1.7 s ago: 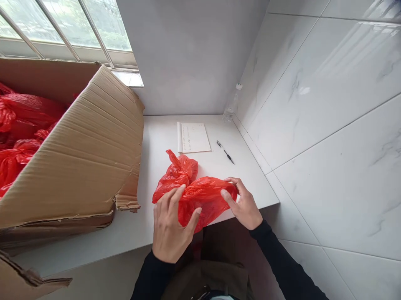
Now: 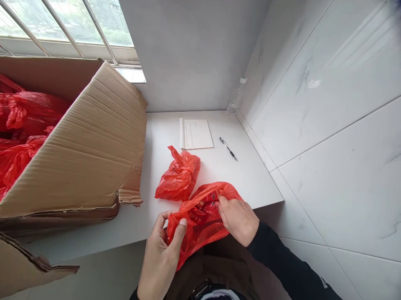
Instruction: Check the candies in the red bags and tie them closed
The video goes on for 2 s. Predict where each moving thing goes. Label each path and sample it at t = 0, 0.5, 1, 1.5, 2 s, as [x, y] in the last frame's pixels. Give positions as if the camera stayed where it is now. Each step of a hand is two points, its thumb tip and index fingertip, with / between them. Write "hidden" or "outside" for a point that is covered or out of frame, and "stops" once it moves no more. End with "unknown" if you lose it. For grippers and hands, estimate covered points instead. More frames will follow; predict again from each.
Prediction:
left hand: [187, 221]/[182, 220] [174, 205]/[178, 195] [173, 207]/[175, 195] [175, 203]/[179, 195] [177, 205]/[178, 196]
right hand: [221, 204]/[218, 204] [212, 203]/[207, 190] [213, 201]/[205, 193] [224, 201]/[221, 199] [226, 204]/[220, 202]

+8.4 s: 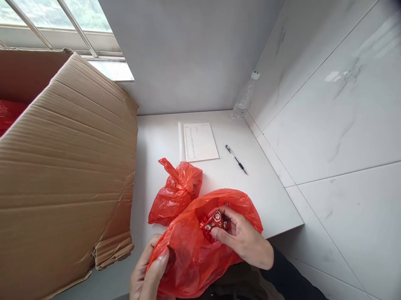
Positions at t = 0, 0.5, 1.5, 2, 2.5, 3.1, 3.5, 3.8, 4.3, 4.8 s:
red plastic bag of candies: [200, 242] [201, 244] [203, 238] [201, 238] [219, 225] [224, 217] [218, 227] [209, 228] [206, 236] [209, 234]
red wrapped candy packet: [214, 222] [217, 212] [211, 209] [207, 211] [218, 213] [221, 218] [221, 210] hidden hidden hidden
right hand: [213, 233]/[210, 222] [215, 219]/[218, 212] [227, 227]/[221, 210] [219, 216]/[210, 208] [217, 217]/[212, 206] [220, 222]/[218, 215] [220, 214]/[218, 207] [227, 226]/[221, 215] [234, 226]/[225, 212] [223, 227]/[213, 214]

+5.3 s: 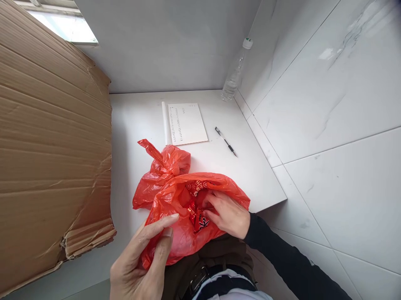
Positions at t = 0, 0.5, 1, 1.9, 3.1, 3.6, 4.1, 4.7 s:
red plastic bag of candies: [194, 215] [202, 211] [203, 214] [198, 214] [196, 242] [178, 243] [181, 243] [181, 247]
left hand: [170, 234]/[173, 221] [170, 234]/[174, 223] [159, 245]/[161, 231] [150, 271]/[148, 263] unknown

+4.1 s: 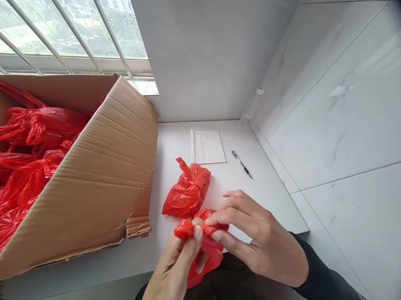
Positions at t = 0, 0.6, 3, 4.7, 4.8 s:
red plastic bag of candies: [204, 243] [202, 250] [82, 119] stops
red plastic bag of candies: [187, 191] [187, 191] [187, 191] [197, 212] [197, 216]
left hand: [199, 227]/[203, 227] [198, 243]/[202, 244] [158, 238]/[160, 208] [188, 235]/[176, 237] [184, 231]/[170, 237]
right hand: [218, 237]/[209, 227] [208, 224]/[199, 226] [204, 181]/[202, 172] [222, 219]/[217, 225] [226, 216]/[224, 224]

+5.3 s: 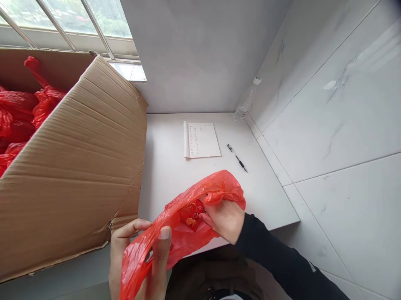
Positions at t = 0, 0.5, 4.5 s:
red plastic bag of candies: [191, 217] [189, 218] [190, 227]
left hand: [167, 224]/[149, 226] [152, 238]/[153, 251] [162, 249]/[158, 234]
right hand: [204, 212]/[198, 204] [211, 212]/[204, 209] [216, 197]/[212, 200]

